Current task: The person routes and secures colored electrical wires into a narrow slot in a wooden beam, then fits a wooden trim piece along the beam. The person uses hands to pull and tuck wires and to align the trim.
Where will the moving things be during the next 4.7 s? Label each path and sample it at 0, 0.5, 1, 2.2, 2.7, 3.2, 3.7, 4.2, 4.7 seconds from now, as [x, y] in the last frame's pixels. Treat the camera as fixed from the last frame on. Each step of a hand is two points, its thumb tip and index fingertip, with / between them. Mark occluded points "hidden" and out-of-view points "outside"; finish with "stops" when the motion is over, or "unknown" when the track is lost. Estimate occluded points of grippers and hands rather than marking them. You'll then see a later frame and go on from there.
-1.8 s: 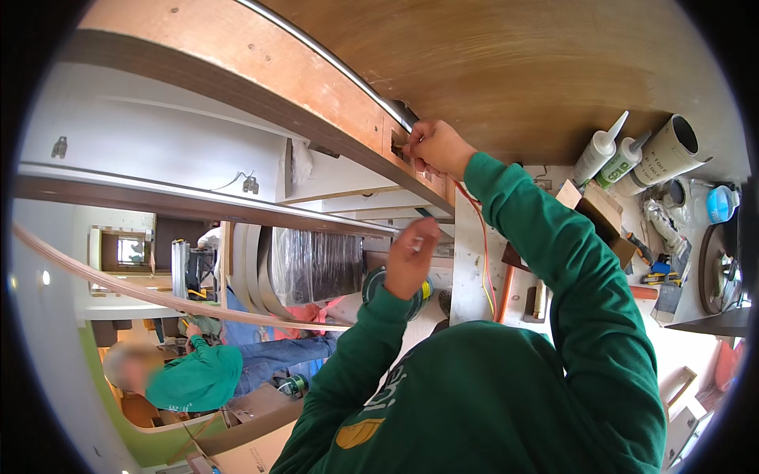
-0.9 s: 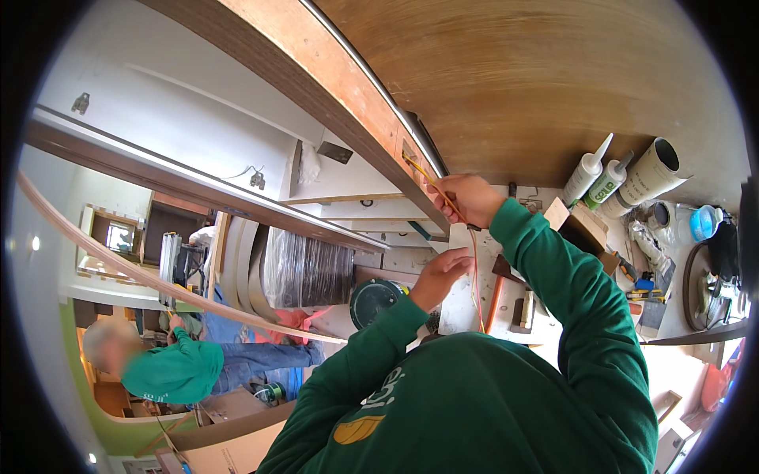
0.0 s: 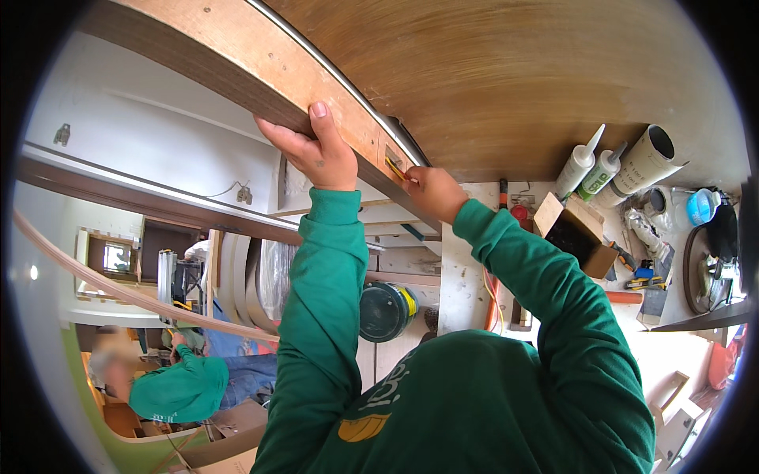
red, yellow and black wire bundle: [401, 175] [478, 275] [468, 267] [451, 235] [442, 230] [448, 230] [444, 233] [436, 229] [439, 219]
right hand: [407, 185]/[406, 181] [399, 179]/[401, 178] [390, 166]/[393, 171] [394, 170]/[393, 172] [422, 188]/[417, 203] [409, 186]/[411, 192] [392, 174]/[396, 181] [387, 165]/[391, 174] [392, 167]/[399, 177]

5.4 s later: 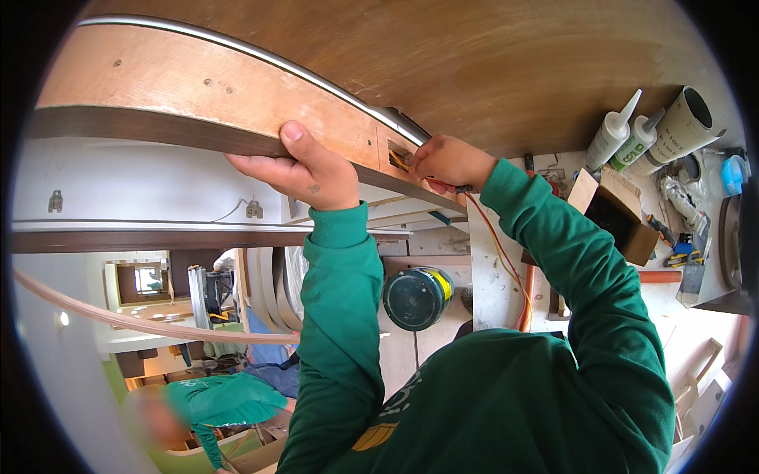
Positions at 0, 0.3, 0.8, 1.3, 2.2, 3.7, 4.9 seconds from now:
red, yellow and black wire bundle: [477, 207] [466, 212] [443, 219] [471, 219] [438, 229] [405, 162] [458, 219]
right hand: [417, 172]/[419, 181] [408, 164]/[407, 171] [397, 167]/[410, 182] [420, 176]/[421, 184] [430, 169]/[427, 191] [414, 171]/[413, 170] [396, 157]/[401, 164]

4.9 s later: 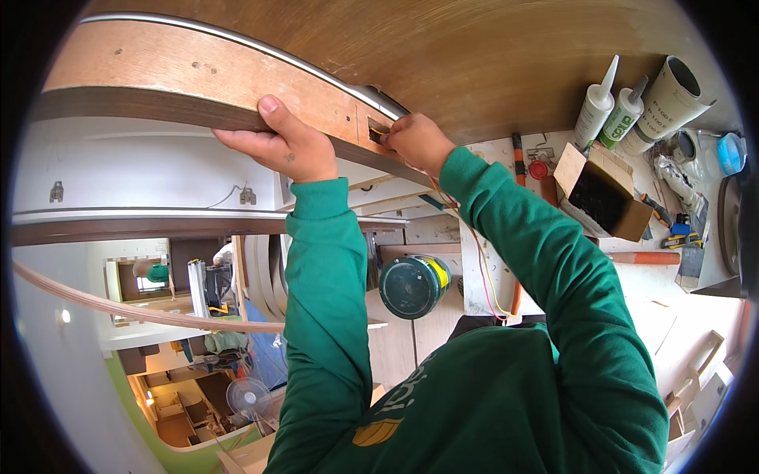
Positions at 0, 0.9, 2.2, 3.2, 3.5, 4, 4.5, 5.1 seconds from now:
red, yellow and black wire bundle: [444, 197] [408, 155] [442, 206] [421, 195] [417, 184] [421, 178] [398, 143] [393, 144]
left hand: [262, 101]/[216, 118] [258, 104]/[213, 124] [240, 113]/[204, 124] [248, 113]/[216, 117] [249, 115]/[203, 140] [270, 108]/[213, 117] stops
right hand: [381, 137]/[387, 144] [426, 160]/[429, 161] [401, 154]/[409, 161] [376, 142]/[370, 150] [420, 143]/[405, 143] [418, 150]/[405, 148] [410, 147]/[410, 155] [408, 153]/[417, 155]

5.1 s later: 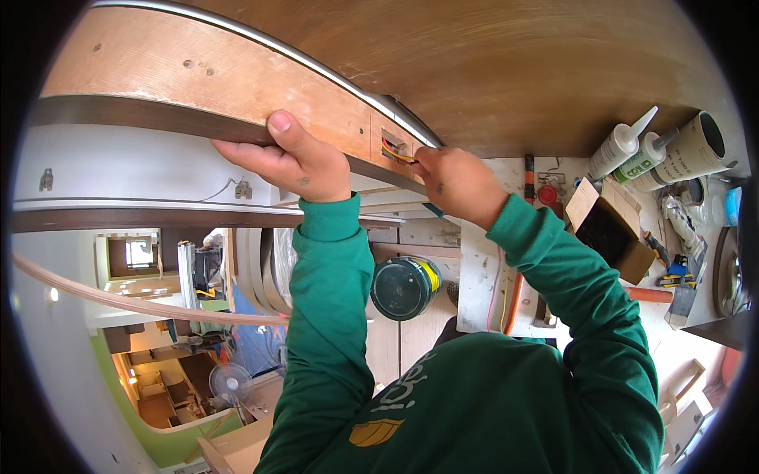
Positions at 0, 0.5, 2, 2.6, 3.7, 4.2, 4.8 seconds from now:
red, yellow and black wire bundle: [406, 159] [476, 220] [439, 169] [428, 159] [486, 256] [412, 169] [417, 175]
left hand: [276, 116]/[210, 119] [275, 114]/[210, 118] [409, 167]/[409, 148] [406, 155]/[403, 136] [480, 225]/[492, 224] [495, 241]/[504, 238] [507, 263]/[512, 259]
right hand: [420, 169]/[428, 171] [388, 153]/[403, 154] [464, 180]/[465, 175] [449, 162]/[460, 168] [389, 139]/[395, 151] stops

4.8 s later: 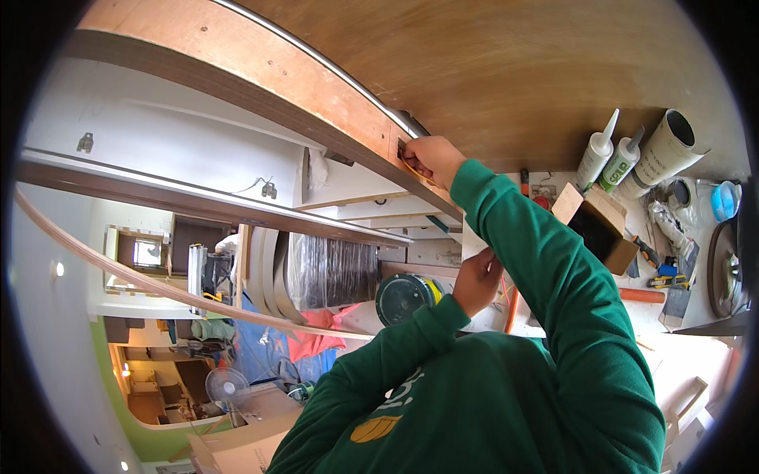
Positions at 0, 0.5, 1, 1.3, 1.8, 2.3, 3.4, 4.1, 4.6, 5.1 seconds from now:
red, yellow and black wire bundle: [425, 179] [466, 214] [511, 257] [424, 180] [429, 190] [441, 211] [436, 216] [419, 215] [438, 217] [465, 213]
left hand: [501, 258]/[506, 256] [515, 279]/[519, 284] [519, 262]/[526, 261] [530, 287]/[532, 289] [501, 297]/[501, 287] [419, 213]/[431, 206] [409, 185]/[419, 180] [404, 187]/[413, 185] [416, 182]/[428, 181] [432, 191]/[440, 181]
right hand: [404, 149]/[407, 157] [421, 168]/[425, 180] [409, 167]/[420, 172] [433, 189]/[439, 190] [445, 208]/[447, 207] [464, 233]/[466, 233] [463, 256]/[466, 254] [449, 284]/[446, 261] [478, 254]/[471, 248] [486, 227]/[479, 218]

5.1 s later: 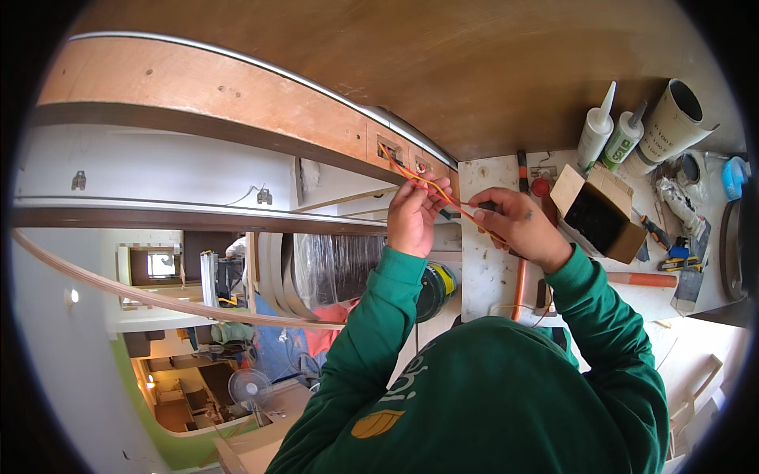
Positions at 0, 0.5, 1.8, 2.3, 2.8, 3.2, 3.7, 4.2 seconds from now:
red, yellow and black wire bundle: [457, 206] [463, 214] [443, 234] [466, 203] [468, 177] [466, 152] [459, 174] [460, 171]
left hand: [421, 185]/[429, 173] [412, 190]/[425, 178] [441, 232]/[441, 223] [440, 213]/[448, 205] [417, 151]/[420, 149] [420, 135]/[425, 138] [418, 162]/[390, 154] [426, 160]/[384, 151]
right hand: [479, 220]/[472, 210] [495, 206]/[488, 209] [488, 271]/[483, 265] [514, 234]/[511, 233] [526, 206]/[520, 202] [521, 187]/[518, 185] [524, 199]/[520, 195] [524, 197]/[521, 195]

